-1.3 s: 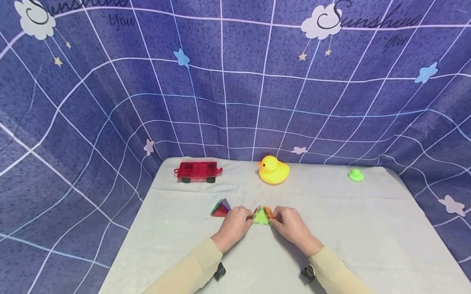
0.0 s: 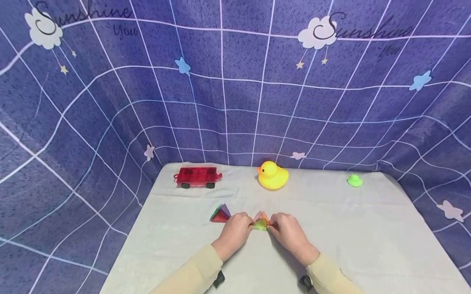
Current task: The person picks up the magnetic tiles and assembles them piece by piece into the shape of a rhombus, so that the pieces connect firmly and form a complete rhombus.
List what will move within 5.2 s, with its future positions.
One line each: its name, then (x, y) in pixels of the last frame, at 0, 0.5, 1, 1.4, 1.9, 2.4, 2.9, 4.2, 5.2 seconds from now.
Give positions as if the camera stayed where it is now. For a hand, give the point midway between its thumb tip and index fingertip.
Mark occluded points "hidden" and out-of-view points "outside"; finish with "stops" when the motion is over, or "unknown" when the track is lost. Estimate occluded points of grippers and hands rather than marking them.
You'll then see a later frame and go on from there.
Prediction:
red, green and purple magnetic tile pyramid: (221, 214) (221, 214) (221, 214) (221, 214) (222, 215) (223, 217) (224, 217) (238, 217) (242, 218)
left hand: (247, 226) (246, 225) (223, 199) (214, 204) (213, 210) (214, 215) (215, 216) (230, 216) (234, 216)
right hand: (264, 227) (264, 226) (259, 215) (257, 217) (261, 219) (268, 222) (270, 223) (258, 218) (254, 216)

